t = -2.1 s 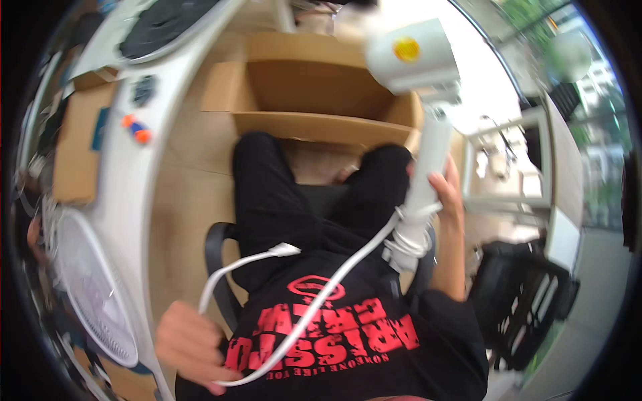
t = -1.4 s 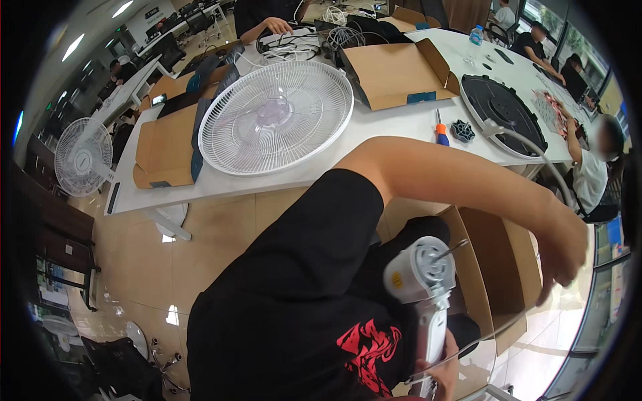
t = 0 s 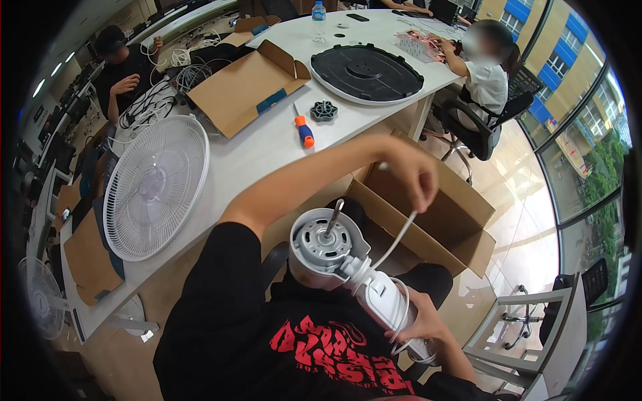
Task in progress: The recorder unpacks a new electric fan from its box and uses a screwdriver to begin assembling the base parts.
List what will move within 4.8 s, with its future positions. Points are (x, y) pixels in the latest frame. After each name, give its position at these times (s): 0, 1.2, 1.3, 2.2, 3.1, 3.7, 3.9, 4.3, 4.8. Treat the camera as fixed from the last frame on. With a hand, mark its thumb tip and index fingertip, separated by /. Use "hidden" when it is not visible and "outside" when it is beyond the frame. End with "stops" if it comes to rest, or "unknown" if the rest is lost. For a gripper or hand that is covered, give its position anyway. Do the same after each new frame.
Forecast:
white fan motor unit with power cord: (365, 281) (373, 72) (366, 72) stops
white plastic stand column: hidden hidden hidden (421, 194) (377, 231) (398, 217) (398, 220) (382, 227) (385, 227)
left hand: (419, 219)/(416, 216) (351, 74)/(352, 63) (344, 74)/(344, 63) (411, 182)/(413, 178) (412, 235)/(408, 231) (404, 221)/(414, 211) (397, 222)/(407, 217) (393, 228)/(399, 224) (394, 230)/(401, 224)
right hand: (391, 338)/(391, 287) (370, 81)/(369, 56) (361, 80)/(359, 56) (443, 191)/(442, 190) (387, 248)/(390, 240) (421, 238)/(413, 229) (419, 227)/(412, 230) (391, 241)/(394, 240) (392, 236)/(397, 235)

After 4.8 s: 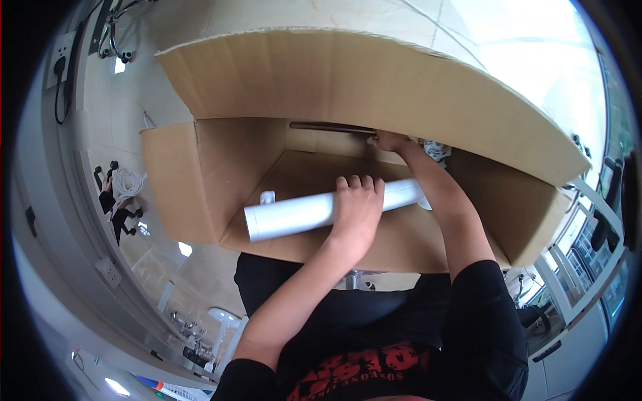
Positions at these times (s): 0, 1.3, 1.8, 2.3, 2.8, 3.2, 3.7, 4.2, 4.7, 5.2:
white plastic stand column: (341, 207) outside outside outside outside hidden hidden hidden hidden hidden
large open cardboard box: (356, 165) (356, 165) (356, 165) (356, 165) (356, 165) (356, 165) (356, 165) (356, 165) (356, 165) (407, 127)
left hand: (359, 209)/(368, 184) (308, 381)/(318, 397) (308, 383)/outside (304, 395)/outside outside (310, 346)/(284, 343) (315, 310)/(295, 298) unknown

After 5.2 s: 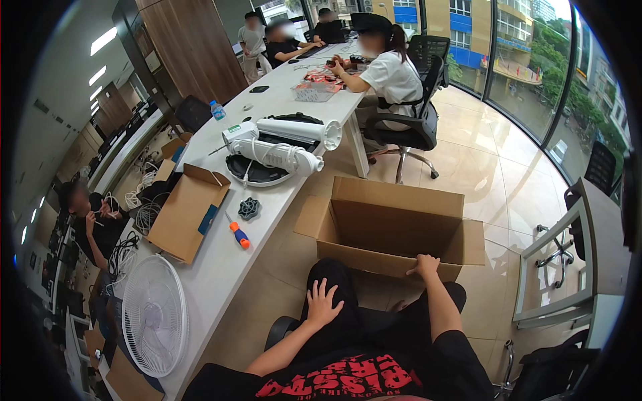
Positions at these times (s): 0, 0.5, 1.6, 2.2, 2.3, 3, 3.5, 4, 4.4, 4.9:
left hand: (341, 303)/(334, 286) (345, 300)/(341, 284) (375, 278)/(381, 263) (381, 263)/(381, 261) stops
right hand: (406, 275)/(418, 263) (401, 282)/(412, 278) (405, 282)/(415, 278) (411, 273)/(419, 269) stops

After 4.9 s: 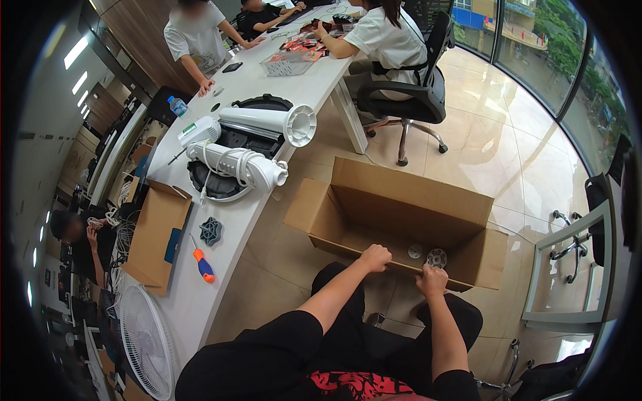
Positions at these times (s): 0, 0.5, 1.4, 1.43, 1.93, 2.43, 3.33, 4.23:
large open cardboard box: (399, 225) (399, 223) (412, 243) (412, 242) (405, 237) (401, 234) (396, 232) (396, 230)
left hand: (384, 267)/(381, 262) (382, 267)/(380, 263) (371, 280)/(375, 276) (371, 280)/(376, 275) (370, 281)/(381, 272) (371, 282)/(382, 272) (376, 278)/(382, 273) (379, 278)/(384, 273)
right hand: (416, 277)/(425, 273) (416, 277)/(425, 274) (414, 266)/(417, 281) (417, 264)/(421, 277) (422, 290)/(434, 280) (431, 276)/(437, 267) (423, 282)/(438, 273) (435, 264)/(447, 259)

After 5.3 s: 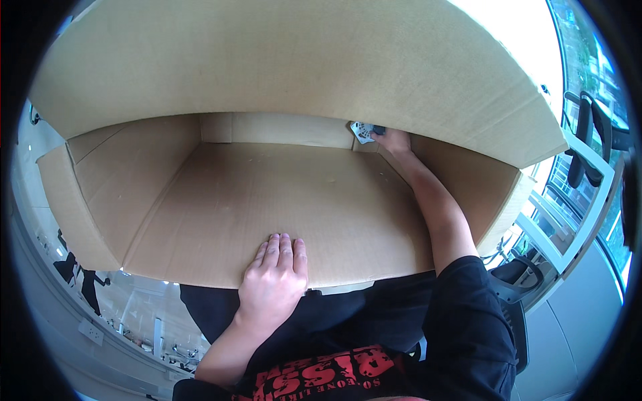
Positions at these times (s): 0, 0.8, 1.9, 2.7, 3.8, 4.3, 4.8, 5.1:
large open cardboard box: (294, 152) (289, 150) (293, 142) (304, 136) stops
round white vented motor cover: (365, 130) (362, 132) (359, 154) (288, 369) outside outside outside outside
round metal plate with holes: hidden hidden hidden hidden (195, 359) (143, 382) (209, 353) (227, 336)
white rounded blade cap: hidden hidden hidden hidden (221, 386) outside outside outside
left hand: (288, 262)/(293, 240) (289, 262)/(293, 241) (286, 247)/(292, 242) (247, 346)/(279, 316) outside outside (245, 397)/outside (253, 379)/(241, 387)
right hand: (365, 134)/(378, 113) (350, 141)/(362, 111) (346, 143)/(354, 120) (302, 317)/(280, 303) (206, 389)/(188, 374) outside (210, 373)/(207, 371) (223, 349)/(219, 351)

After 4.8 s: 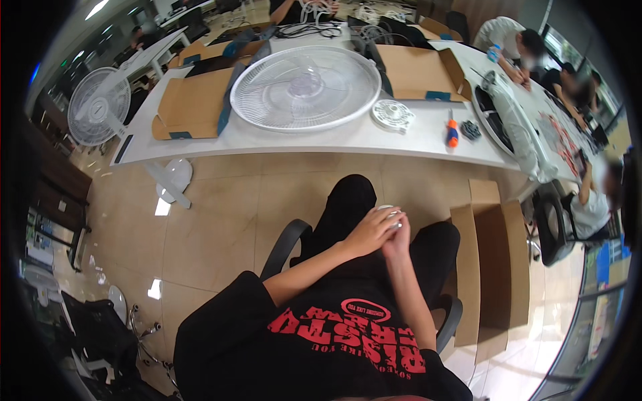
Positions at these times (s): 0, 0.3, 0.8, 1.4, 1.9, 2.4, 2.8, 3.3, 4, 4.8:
round metal plate with holes: (388, 215) (383, 233) (399, 239) (406, 245) (402, 240) (398, 236) (399, 229) (399, 219) stops
white plastic lock nut: hidden hidden (406, 218) (430, 125) stops
white rounded blade cap: (424, 186) (419, 200) (411, 222) (426, 117) (412, 109) stops
left hand: (393, 232)/(400, 214) (382, 244)/(391, 231) (407, 220)/(411, 210) (430, 128)/(433, 118) (416, 112)/(415, 98) (405, 228)/(411, 216) (398, 223)/(399, 220) (399, 208)/(403, 208) (399, 202)/(404, 210) (399, 205)/(405, 214)
right hand: (403, 211)/(390, 207) (394, 228)/(385, 223) (410, 236)/(404, 228) (413, 242)/(411, 237) (408, 238)/(407, 233) (398, 235)/(401, 229) (398, 234)/(401, 231) (399, 236)/(398, 232) (405, 237)/(400, 233) (405, 237)/(399, 233)

